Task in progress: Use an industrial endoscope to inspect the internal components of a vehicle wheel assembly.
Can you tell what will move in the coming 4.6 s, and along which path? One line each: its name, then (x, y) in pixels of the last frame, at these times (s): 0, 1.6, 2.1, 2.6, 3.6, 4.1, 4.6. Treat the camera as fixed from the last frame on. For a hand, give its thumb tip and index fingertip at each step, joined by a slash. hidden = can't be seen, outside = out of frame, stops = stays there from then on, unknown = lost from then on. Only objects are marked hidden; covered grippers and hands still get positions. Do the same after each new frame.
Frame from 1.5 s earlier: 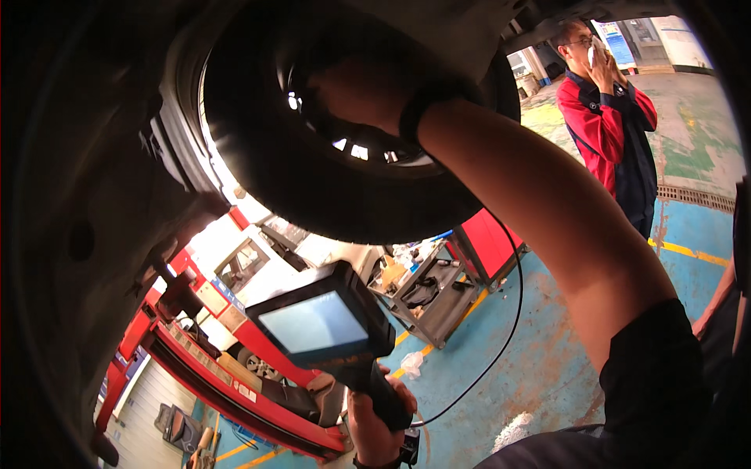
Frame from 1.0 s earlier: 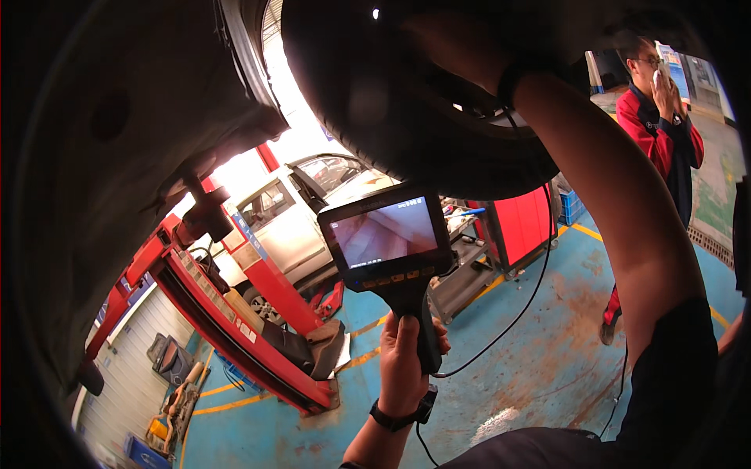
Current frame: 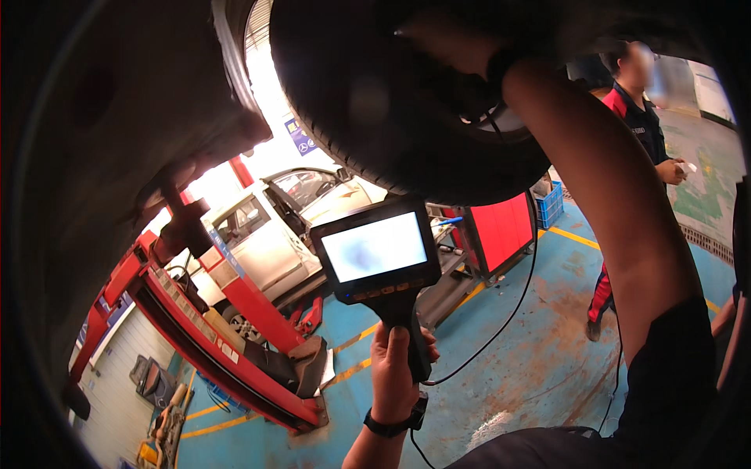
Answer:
black handheld endoscope monitor: (379, 258) (367, 262) (363, 262) (360, 262) (359, 264) stops
endoscope probe with black cable: (399, 33) (390, 41) (384, 41) (380, 39) (387, 43) (388, 38) (382, 40)
right hand: (387, 27)/(390, 45) (396, 47)/(407, 51) (391, 45)/(401, 49) (391, 48)/(398, 48) (390, 39)/(406, 40) stops

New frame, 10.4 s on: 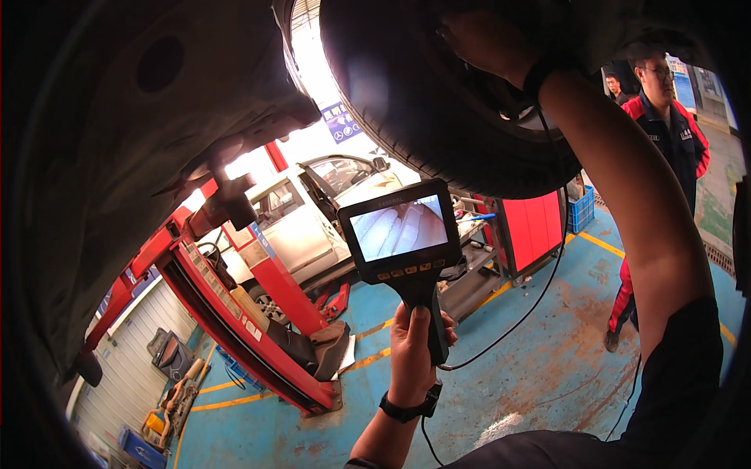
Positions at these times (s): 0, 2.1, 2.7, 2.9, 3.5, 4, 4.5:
black handheld endoscope monitor: hidden (410, 244) (408, 248) (405, 249) (405, 257) stops
endoscope probe with black cable: (440, 32) (432, 31) (432, 30) (429, 30) (428, 32) (426, 27) (424, 25)
right hand: (447, 31)/(458, 26) (438, 29)/(452, 30) (438, 30)/(453, 33) (437, 31)/(451, 35) (438, 33)/(446, 35) stops

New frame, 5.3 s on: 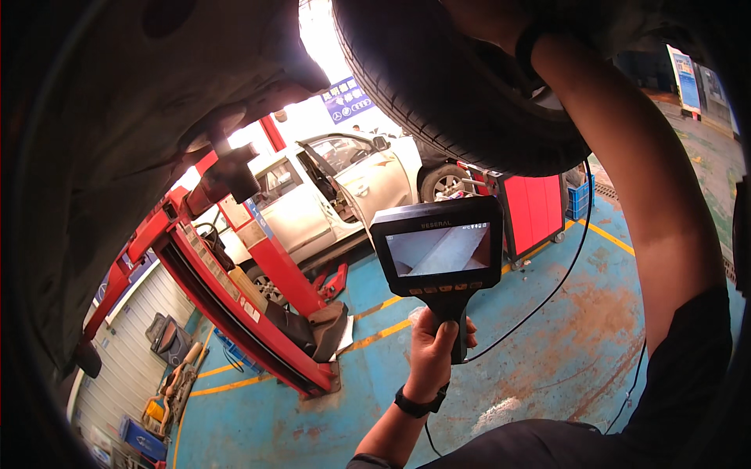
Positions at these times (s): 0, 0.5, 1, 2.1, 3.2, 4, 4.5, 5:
black handheld endoscope monitor: (440, 258) (435, 263) (428, 256) (431, 253) (425, 254) (415, 239) (452, 189) (446, 199)
endoscope probe with black cable: hidden hidden hidden hidden (474, 35) outside outside outside
left hand: (451, 320)/(459, 307) (446, 323)/(457, 305) (439, 319)/(453, 307) (441, 314)/(455, 307) (435, 315)/(447, 308) (429, 300)/(438, 291) (464, 264)/(473, 258) (459, 266)/(468, 262)

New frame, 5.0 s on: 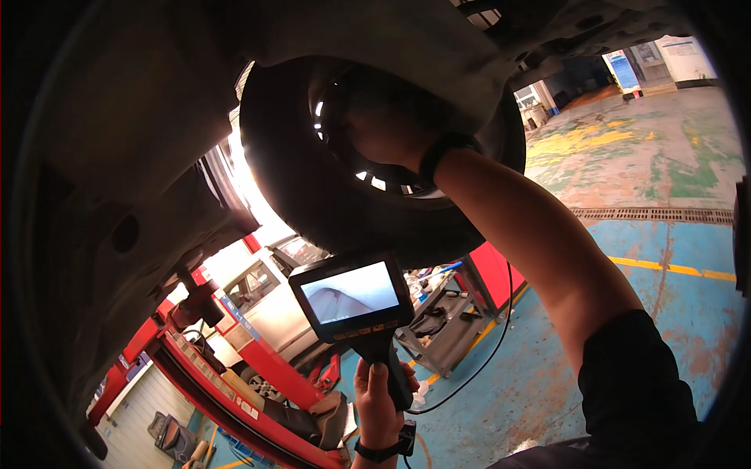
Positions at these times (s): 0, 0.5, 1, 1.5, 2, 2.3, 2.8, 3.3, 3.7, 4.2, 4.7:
black handheld endoscope monitor: (357, 307) (374, 293) (365, 310) (358, 308) (376, 300) (369, 309) (370, 319) (373, 321) stops
endoscope probe with black cable: (334, 117) (353, 120) (352, 128) (320, 113) (349, 136) (348, 130) (342, 134) (347, 130) stops
left hand: (373, 359)/(390, 351) (394, 352)/(401, 341) (381, 369)/(391, 359) (378, 362)/(392, 354) (391, 360)/(401, 350) (388, 365)/(396, 359) (386, 373)/(394, 362) (391, 373)/(398, 365) (393, 374)/(398, 362) stops
right hand: (348, 123)/(342, 126) (351, 118)/(342, 111) (350, 128)/(340, 115) (350, 125)/(338, 113) (341, 131)/(331, 120) (343, 130)/(341, 118) (341, 132)/(343, 128) (346, 127)/(343, 120) (346, 126)/(345, 122) (346, 127)/(344, 119) (349, 133)/(347, 111)

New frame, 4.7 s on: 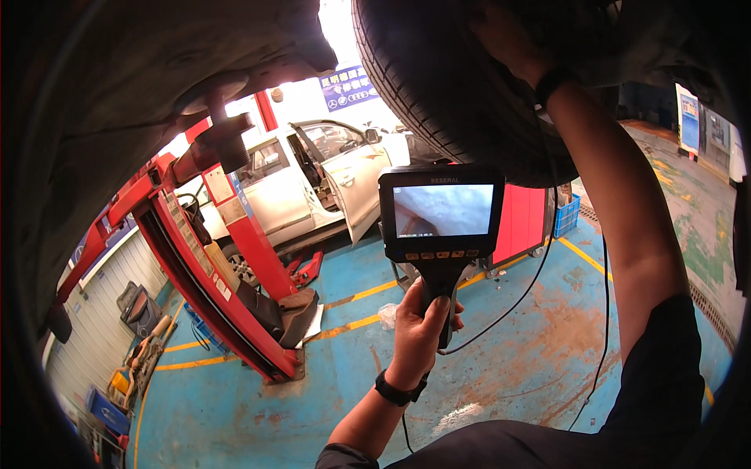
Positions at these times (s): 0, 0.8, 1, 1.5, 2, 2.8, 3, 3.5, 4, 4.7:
black handheld endoscope monitor: (442, 224) (432, 225) (432, 225) (417, 228) (406, 230) (406, 225) (422, 220) (427, 223) (420, 224) (417, 224)
endoscope probe with black cable: (474, 21) (476, 24) (477, 25) (476, 25) (459, 2) outside outside (492, 22) stops
left hand: (444, 293)/(446, 281) (433, 291)/(442, 285) (434, 293)/(441, 286) (423, 295)/(431, 287) (415, 293)/(423, 284) (423, 291)/(423, 276) (435, 286)/(438, 267) (435, 291)/(437, 276) (430, 291)/(433, 275) (427, 292)/(429, 274)
right hand: (479, 19)/(479, 1) (479, 21)/(481, 8) (483, 21)/(483, 8) (477, 16)/(477, 7) (505, 9)/(503, 5) (498, 14)/(496, 12) (503, 28)/(499, 19) (497, 14)/(488, 8) stops

